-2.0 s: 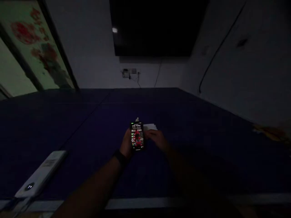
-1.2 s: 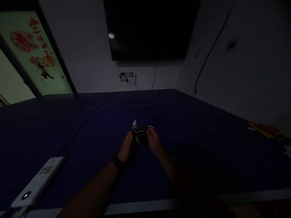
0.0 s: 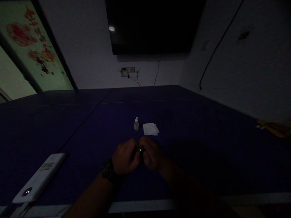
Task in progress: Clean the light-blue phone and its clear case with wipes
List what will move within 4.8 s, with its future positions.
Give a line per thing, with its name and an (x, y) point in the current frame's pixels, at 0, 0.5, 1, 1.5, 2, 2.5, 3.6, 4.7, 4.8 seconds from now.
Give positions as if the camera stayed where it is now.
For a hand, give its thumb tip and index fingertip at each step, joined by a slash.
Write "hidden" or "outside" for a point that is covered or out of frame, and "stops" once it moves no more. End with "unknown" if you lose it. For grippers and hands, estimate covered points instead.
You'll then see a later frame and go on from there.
light-blue phone: (140, 151) (140, 151) (139, 151) (138, 152) (137, 152) (135, 149) (137, 148) (138, 148) (138, 150)
left hand: (139, 152)/(139, 153) (140, 152)/(138, 152) (140, 150)/(137, 154) (138, 146)/(134, 152) (138, 144)/(131, 150) (135, 132)/(132, 141) (138, 133)/(138, 142) (141, 134)/(141, 142) (141, 133)/(141, 143)
right hand: (141, 151)/(140, 153) (141, 153)/(140, 154) (141, 152)/(139, 153) (140, 149)/(139, 151) (139, 145)/(141, 150) (130, 153)/(134, 136) (132, 148)/(135, 139) (132, 149)/(137, 143) (131, 150)/(137, 144)

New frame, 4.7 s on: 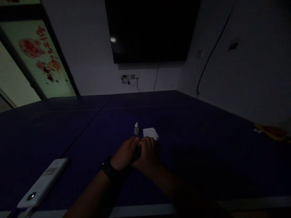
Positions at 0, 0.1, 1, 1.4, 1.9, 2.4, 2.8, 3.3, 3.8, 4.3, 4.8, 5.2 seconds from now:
light-blue phone: (137, 152) (137, 154) (143, 146) (144, 144) (151, 148) (150, 152) (150, 153) stops
clear-edged phone case: (137, 152) (136, 154) (139, 144) (136, 145) (132, 154) (131, 155) stops
white wipes: (151, 133) (151, 133) (151, 133) (151, 133) (151, 133) (151, 133) (151, 133) (151, 133) (151, 133) (151, 133) (149, 135) (150, 124)
left hand: (140, 138)/(140, 147) (140, 138)/(141, 147) (140, 140)/(136, 142) (139, 156)/(132, 141) (138, 137)/(131, 142) (133, 137)/(130, 142) (132, 139)/(129, 141) (132, 140)/(129, 140) (125, 136)/(124, 139) (119, 136)/(119, 139) stops
right hand: (132, 154)/(137, 148) (131, 154)/(136, 148) (138, 153)/(144, 140) (141, 152)/(143, 128) (152, 129)/(150, 132) (147, 135)/(148, 138) (147, 139)/(149, 140) (148, 143)/(149, 140) (148, 140)/(150, 140) (144, 121)/(145, 120) (145, 128)/(146, 126) (153, 119)/(153, 119)

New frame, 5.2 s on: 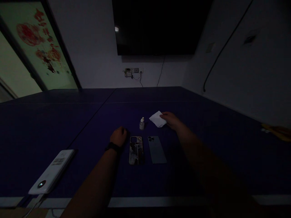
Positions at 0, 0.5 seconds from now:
left hand: (125, 130)/(125, 133) (139, 120)/(137, 118)

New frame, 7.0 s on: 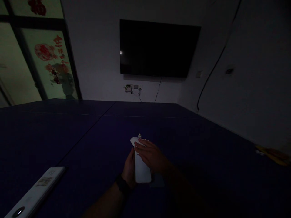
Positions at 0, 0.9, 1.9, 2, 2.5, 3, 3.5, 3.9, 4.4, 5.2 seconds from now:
clear-edged phone case: (142, 165) (144, 164) (144, 164) (143, 164) (143, 162) (143, 163) (141, 160) (141, 161) (140, 160) (138, 158)
white wipes: (136, 143) (145, 144) (145, 145) (142, 146) (143, 147) (143, 146) (141, 149) (140, 149) (140, 153) (149, 145)
right hand: (140, 153)/(133, 149) (143, 152)/(137, 149) (143, 153)/(137, 149) (141, 156)/(136, 149) (142, 154)/(135, 150) (143, 152)/(136, 148) (142, 154)/(135, 150) (141, 157)/(134, 154) (140, 160)/(134, 158) (148, 147)/(145, 145)

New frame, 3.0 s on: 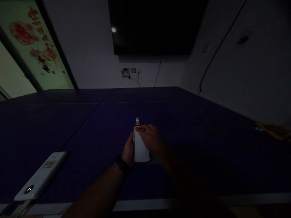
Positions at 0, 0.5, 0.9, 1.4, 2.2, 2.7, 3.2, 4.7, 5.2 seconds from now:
clear-edged phone case: (141, 145) (139, 143) (139, 143) (139, 142) (136, 140) (135, 139) (135, 140) (138, 143) (139, 143)
white wipes: (140, 130) (139, 132) (138, 132) (138, 136) (146, 128) (138, 134) (136, 130) (139, 138) (140, 140)
left hand: (134, 132)/(144, 131) (132, 131)/(141, 129) (131, 131)/(142, 130) (131, 131)/(141, 130) (128, 129)/(139, 128) (125, 130)/(136, 127) (124, 129)/(136, 127) (126, 131)/(139, 129) (130, 132)/(142, 131)
right hand: (141, 135)/(134, 131) (139, 137)/(132, 133) (139, 140)/(131, 137) (138, 142)/(131, 141) (146, 130)/(143, 128) (139, 140)/(132, 138) (139, 140)/(132, 136) (141, 151)/(136, 143) (146, 148)/(139, 143)

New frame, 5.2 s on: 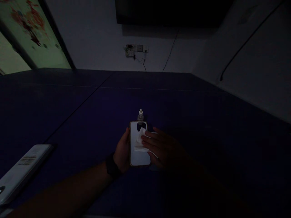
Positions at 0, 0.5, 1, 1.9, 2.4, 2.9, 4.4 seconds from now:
clear-edged phone case: (140, 144) (140, 149) stops
white wipes: (141, 140) (143, 136) (139, 145) (142, 140) (143, 141) (143, 137) (132, 149)
left hand: (129, 128)/(145, 128) (130, 131)/(145, 129) (129, 131)/(144, 132) (130, 131)/(145, 132) (130, 131)/(147, 131) (130, 131)/(146, 132) (130, 133)/(143, 136)
right hand: (148, 152)/(140, 144) (149, 149)/(140, 142) (148, 154)/(141, 148) (150, 152)/(142, 145) (149, 153)/(141, 145) (148, 150)/(141, 141) (138, 166)/(130, 152)

